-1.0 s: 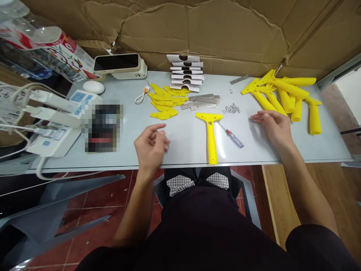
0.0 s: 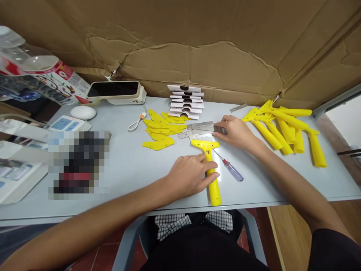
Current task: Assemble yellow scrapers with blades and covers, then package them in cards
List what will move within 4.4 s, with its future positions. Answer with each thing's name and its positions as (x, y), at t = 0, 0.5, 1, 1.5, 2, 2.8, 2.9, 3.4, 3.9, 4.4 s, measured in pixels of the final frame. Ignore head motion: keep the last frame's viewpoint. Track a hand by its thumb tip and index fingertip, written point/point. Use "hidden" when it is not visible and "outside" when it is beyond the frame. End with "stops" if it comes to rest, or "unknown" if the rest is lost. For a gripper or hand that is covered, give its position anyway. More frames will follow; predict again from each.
yellow scraper handle: (211, 171) (211, 172) (210, 173) (210, 173) (211, 172) (217, 159) (216, 160) (215, 160) (214, 172) (207, 176)
metal scraper blade: hidden (209, 124) (211, 135) (197, 116) (200, 118) (205, 126) (205, 125) (202, 125) (207, 135) (209, 139)
left hand: (216, 173)/(213, 171) (216, 173)/(214, 169) (197, 133)/(196, 122) (184, 116)/(182, 124) (187, 122)/(186, 120) (191, 124)/(189, 128) (192, 125)/(190, 128) (193, 128)/(190, 129) (200, 138)/(196, 135) (198, 137)/(195, 131)
right hand: (215, 133)/(215, 130) (217, 131)/(221, 132) (220, 149)/(226, 142) (210, 146)/(218, 150) (205, 165)/(217, 172) (212, 154)/(218, 158) (211, 155)/(218, 159) (210, 155)/(217, 157) (216, 135)/(218, 140) (215, 146)/(221, 147)

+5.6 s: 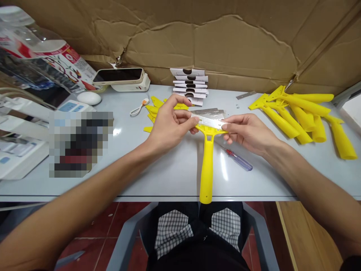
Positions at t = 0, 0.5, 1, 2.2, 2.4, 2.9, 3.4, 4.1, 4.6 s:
yellow scraper handle: (208, 161) (212, 165) (213, 160) (214, 160) (214, 160) (214, 160) (214, 159) (215, 158) (218, 157)
yellow cover plate: hidden hidden (169, 125) (176, 111) (178, 108) (199, 113) (211, 120) stops
left hand: (201, 120)/(190, 107) (197, 125)/(195, 111) (169, 133)/(171, 128) unknown
right hand: (218, 129)/(218, 126) (216, 131)/(220, 128) (216, 129)/(223, 126) (217, 129)/(222, 125) (216, 128)/(222, 125) (217, 128)/(221, 125) (217, 126)/(226, 124) (219, 121)/(228, 119) (222, 118)/(228, 118)

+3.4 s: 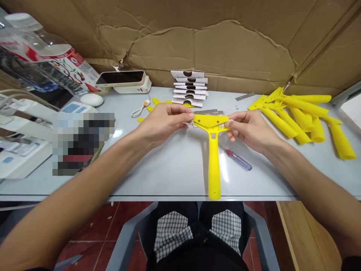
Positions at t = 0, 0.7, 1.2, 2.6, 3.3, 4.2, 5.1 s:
yellow cover plate: (210, 120) (210, 121) (211, 121) (211, 127) stops
left hand: (197, 117)/(192, 117) (200, 122)/(197, 117) (203, 123)/(200, 117) (201, 122)/(199, 122) (203, 122)/(203, 129) (199, 123)/(199, 128) (199, 124)/(200, 129)
right hand: (217, 126)/(225, 124) (218, 121)/(227, 119) (221, 118)/(227, 118) (218, 128)/(227, 120) (218, 130)/(222, 122) (243, 115)/(241, 117) (245, 122)/(239, 124)

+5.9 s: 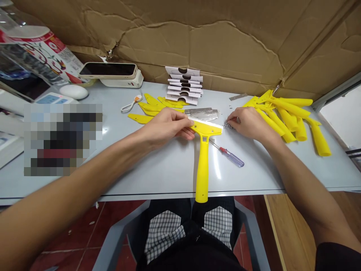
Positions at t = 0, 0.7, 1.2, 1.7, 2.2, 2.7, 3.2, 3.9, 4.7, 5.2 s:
yellow scraper handle: (204, 160) (206, 164) (209, 172) (208, 171) (207, 165) (200, 153) (190, 148) (175, 143) (176, 141) (179, 146)
metal scraper blade: (206, 123) (207, 125) (201, 129) (200, 128) (206, 125) (209, 118) (213, 119) (210, 104) (206, 107) (208, 109)
yellow cover plate: (206, 129) (209, 133) (207, 139) (208, 138) (209, 135) (209, 126) (209, 127) (204, 112) (201, 114) (203, 116)
left hand: (195, 122)/(196, 128) (199, 125)/(200, 133) (205, 134)/(202, 141) (205, 133)/(202, 140) (203, 128)/(202, 135) (205, 125)/(197, 110) (203, 139)/(207, 124) (203, 133)/(190, 121) (195, 130)/(186, 119) (197, 133)/(195, 123)
right hand: (233, 122)/(228, 124) (216, 121)/(215, 124) (204, 135)/(203, 138) (213, 133)/(202, 137) (208, 132)/(208, 132) (207, 128)/(212, 130) (209, 128)/(215, 129) (242, 124)/(238, 124) (233, 117)/(233, 118) (216, 126)/(216, 121)

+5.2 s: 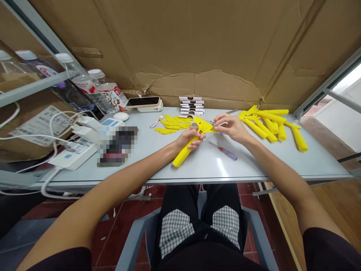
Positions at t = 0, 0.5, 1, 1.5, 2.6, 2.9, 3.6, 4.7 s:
metal scraper blade: (206, 120) (205, 120) (205, 121) (205, 121) (200, 116) (203, 118) stops
small screwdriver: (225, 151) (225, 151) (225, 151) (225, 151) (225, 143) (225, 132) (225, 131) (225, 122)
right hand: (212, 130)/(213, 127) (211, 133)/(211, 131) (210, 133)/(211, 133) (207, 134)/(214, 130) (224, 144)/(222, 143) (222, 134)/(220, 133) (223, 132)/(220, 133) (224, 123)/(225, 125)

